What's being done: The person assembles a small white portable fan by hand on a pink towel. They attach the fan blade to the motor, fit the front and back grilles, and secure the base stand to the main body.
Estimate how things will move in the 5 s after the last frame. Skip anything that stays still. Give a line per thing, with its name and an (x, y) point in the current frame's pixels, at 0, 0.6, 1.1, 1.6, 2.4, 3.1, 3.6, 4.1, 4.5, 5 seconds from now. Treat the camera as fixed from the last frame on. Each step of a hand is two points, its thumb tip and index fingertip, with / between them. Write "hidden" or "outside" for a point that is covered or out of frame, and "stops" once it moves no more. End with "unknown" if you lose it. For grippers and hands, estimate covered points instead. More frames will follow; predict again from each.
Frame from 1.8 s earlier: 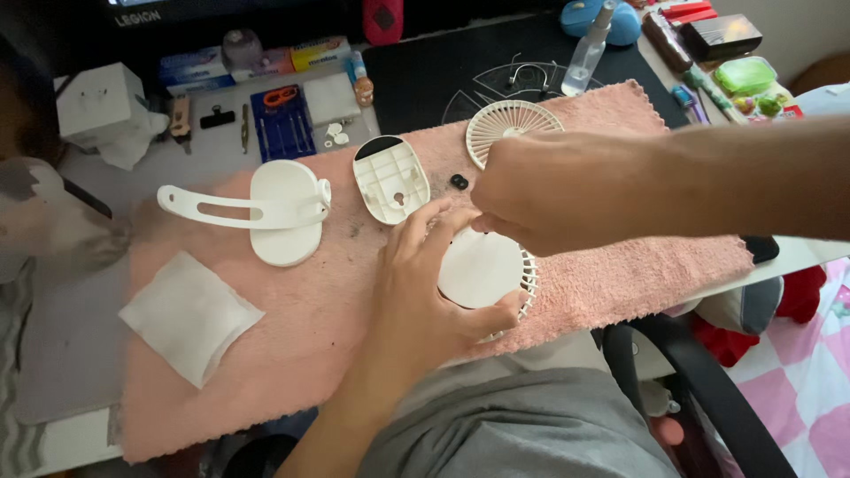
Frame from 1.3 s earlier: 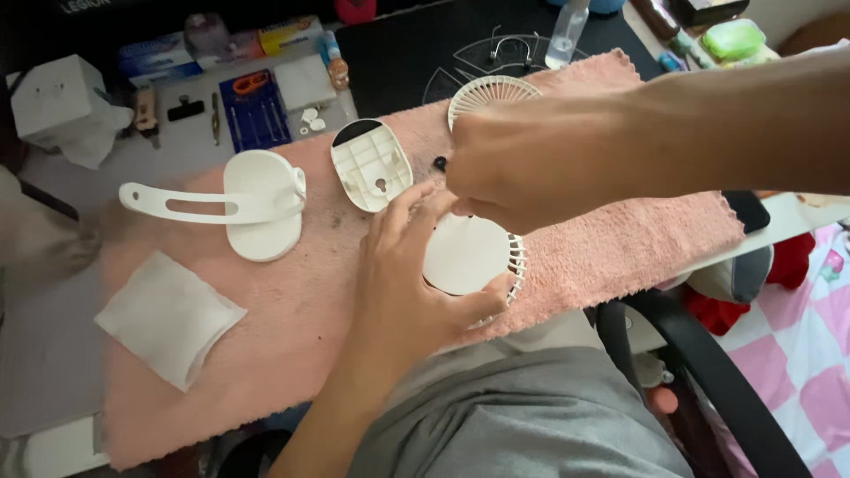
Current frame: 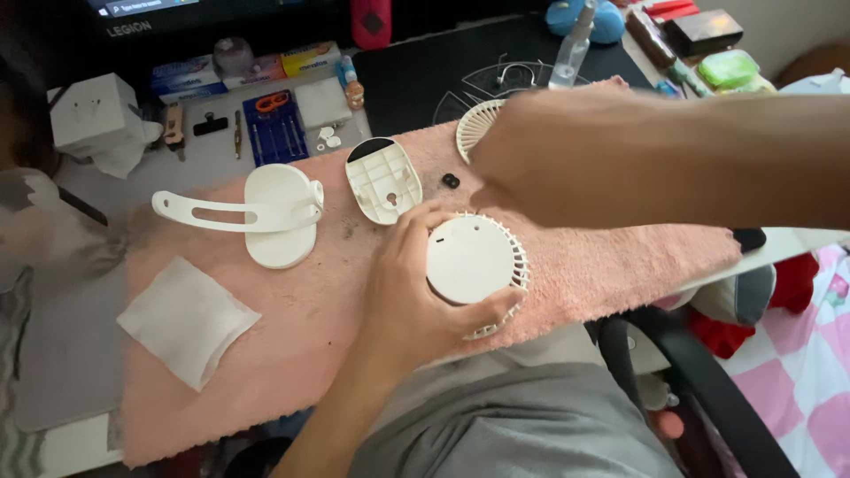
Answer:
white fan housing with grey blades: (474, 267) (487, 281) (487, 276) (479, 271) (467, 264) stops
small silver precision screwdriver: hidden (556, 191) (581, 177) (549, 206) (492, 197) (485, 206) (476, 214) (472, 217) (472, 209) (482, 206)
left hand: (516, 303)/(460, 221) (524, 338)/(487, 241) (524, 329)/(483, 233) (522, 329)/(474, 227) (506, 313)/(464, 223) stops
right hand: (488, 201)/(557, 190) (549, 195)/(552, 206) (574, 186)/(557, 181) (522, 229)/(528, 222) (486, 200)/(483, 193) (482, 212)/(474, 214) (492, 209)/(457, 215) (478, 209)/(467, 207) (463, 223)/(468, 222) (478, 216)/(485, 219)

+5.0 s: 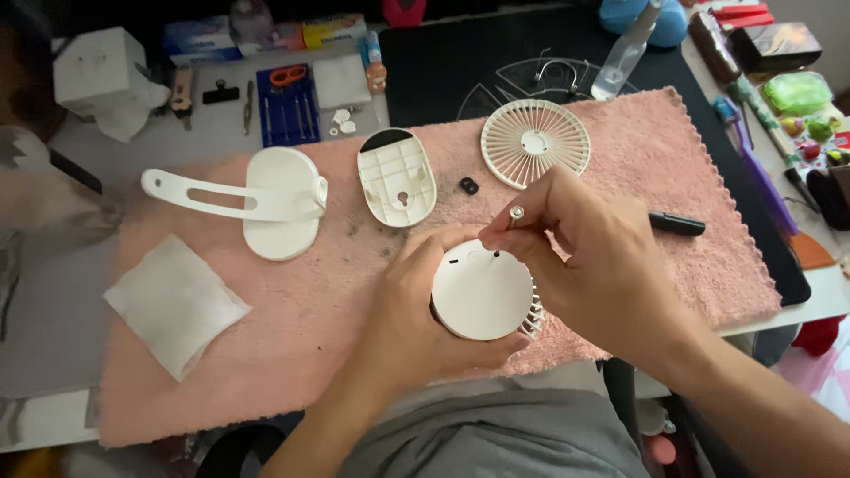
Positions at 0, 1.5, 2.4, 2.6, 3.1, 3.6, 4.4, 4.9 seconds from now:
white fan housing with grey blades: (485, 289) (477, 290) (513, 299) (516, 291) (503, 271) (487, 272) (469, 288) (466, 308)
small silver precision screwdriver: (510, 226) hidden hidden hidden hidden hidden (617, 216) (628, 244)
left hand: (521, 348)/(482, 238) (447, 422)/(386, 190) (528, 385)/(486, 274) (517, 384)/(424, 215) (464, 362)/(438, 292) (465, 349)/(406, 231) (463, 380)/(408, 218) (465, 438)/(376, 239)
right hand: (504, 235)/(511, 241) (491, 426)/(525, 256) (493, 345)/(556, 233) (506, 353)/(575, 257) (577, 417)/(545, 174) (508, 346)/(536, 207) (475, 385)/(544, 215) (497, 405)/(557, 229)

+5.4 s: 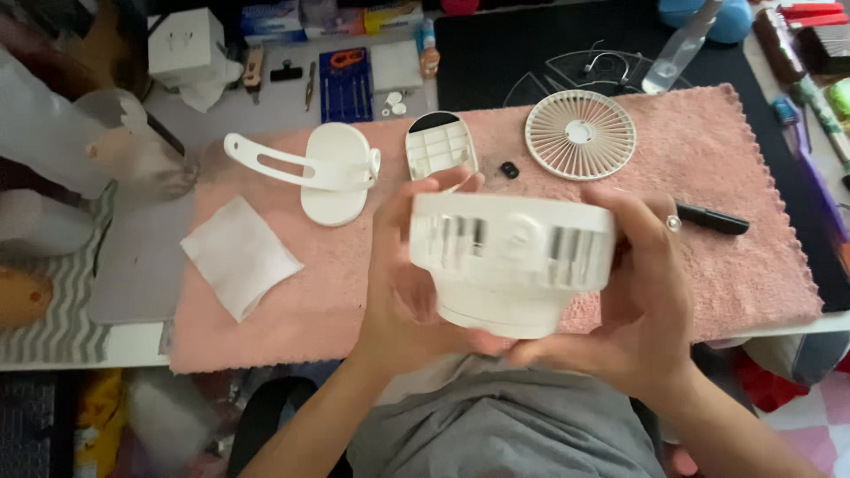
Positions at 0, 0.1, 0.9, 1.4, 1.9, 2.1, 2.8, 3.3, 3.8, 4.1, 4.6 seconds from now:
white fan housing with grey blades: (510, 260) (499, 232) (527, 247) (536, 229) (531, 228) (525, 248) (508, 320) (496, 250) (487, 235) (484, 235) (483, 254)
small silver precision screwdriver: (672, 223) (688, 228) hidden hidden hidden hidden hidden (613, 318) (669, 314) (655, 318) (641, 320)
left hand: (471, 331)/(431, 189) (407, 269)/(437, 187) (430, 241)/(545, 238) (460, 216)/(504, 231) (471, 234)/(502, 218) (438, 228)/(520, 245) (479, 374)/(519, 292) (492, 298)/(444, 187) (485, 271)/(432, 177) (484, 274)/(427, 179) (449, 223)/(449, 207)
right hand: (517, 373)/(601, 199) (523, 393)/(625, 169) (493, 351)/(580, 213) (558, 276)/(562, 197) (597, 258)/(561, 173) (609, 288)/(549, 229) (601, 343)/(586, 293) (554, 299)/(553, 209) (598, 274)/(642, 321) (583, 282)/(639, 318) (576, 287)/(630, 319)

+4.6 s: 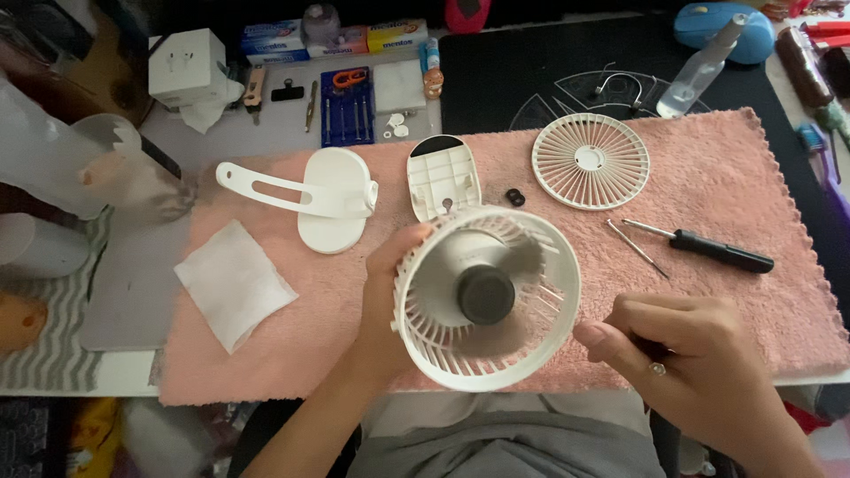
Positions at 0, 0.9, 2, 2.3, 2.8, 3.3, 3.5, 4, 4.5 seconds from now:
white fan housing with grey blades: (486, 297) (497, 293) (514, 282) (543, 288) (486, 289) (502, 276) (491, 271) (478, 276) (475, 281)
small silver precision screwdriver: (657, 369) hidden (332, 114) stops
left hand: (450, 263)/(450, 246) (435, 259)/(463, 214) (450, 296)/(479, 240) (479, 266)/(488, 238) (448, 295)/(466, 229) (508, 341)/(472, 212) (483, 362)/(471, 201) (452, 359)/(435, 184) (400, 302)/(411, 207)
right hand: (586, 336)/(646, 373) (392, 115)/(355, 126) (343, 92)/(302, 74) (343, 104)/(302, 77) (420, 115)/(396, 107) (635, 219)/(612, 206) (639, 241)/(615, 224) (590, 303)/(578, 232) (476, 392)/(495, 206)

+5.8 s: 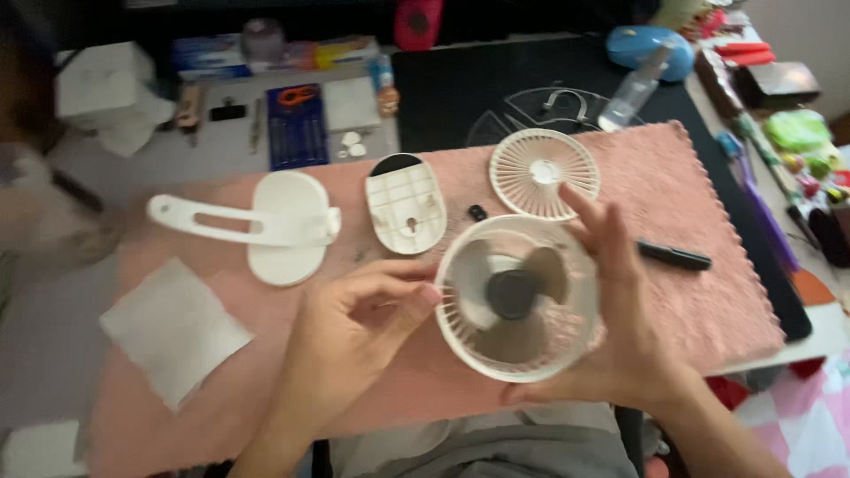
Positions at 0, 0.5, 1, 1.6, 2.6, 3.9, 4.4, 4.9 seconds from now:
white fan housing with grey blades: (515, 297) (481, 298) (504, 282) stops
white fan stand with U-shaped bracket: (288, 227) (288, 227) (288, 227) (288, 225) (263, 410) (497, 412) (494, 401) (493, 386)
left hand: (438, 301)/(444, 305) (421, 300)/(422, 310) (359, 251)/(340, 300) (189, 224)/(201, 222) (211, 298)/(218, 283) (444, 346)/(421, 311) (421, 322)/(422, 304) (413, 320)/(416, 299)
right hand: (516, 410)/(626, 212) (586, 400)/(618, 220) (634, 270)/(626, 221) (602, 284)/(594, 232) (613, 295)/(604, 280) (589, 331)/(567, 331) (580, 309)/(575, 314) (585, 300)/(573, 312)

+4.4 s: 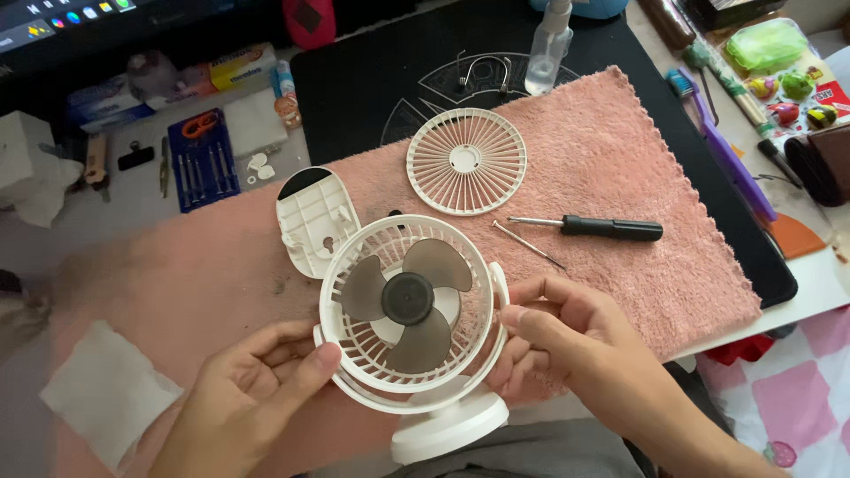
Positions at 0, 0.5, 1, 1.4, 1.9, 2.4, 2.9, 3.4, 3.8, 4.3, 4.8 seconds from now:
white fan housing with grey blades: (408, 303) (407, 301) (402, 298) (387, 296) (350, 318) (336, 325) (310, 348) (369, 302) (374, 324) (384, 359) (379, 366)
white fan stand with U-shaped bracket: (445, 420) (443, 404) (475, 387) (500, 359) (529, 336) (508, 347) (531, 315) (489, 385) (459, 418) (469, 444) (468, 451)
left hand: (333, 360)/(342, 335) (329, 357)/(341, 329) (356, 370)/(351, 328) (348, 389)/(341, 327) (306, 429)/(317, 310) (314, 370)/(324, 308) (272, 326)/(327, 293) (316, 305)/(338, 261) (291, 295)/(324, 251) (302, 330)/(325, 279) (296, 332)/(323, 281)
right hand: (504, 318)/(503, 322) (504, 309)/(497, 322) (513, 287)/(498, 304) (518, 260)/(490, 269) (518, 260)/(486, 240) (516, 280)/(489, 256) (502, 309)/(490, 284) (491, 281)/(460, 257) (481, 300)/(446, 273) (476, 340)/(454, 321) (476, 362)/(463, 331)

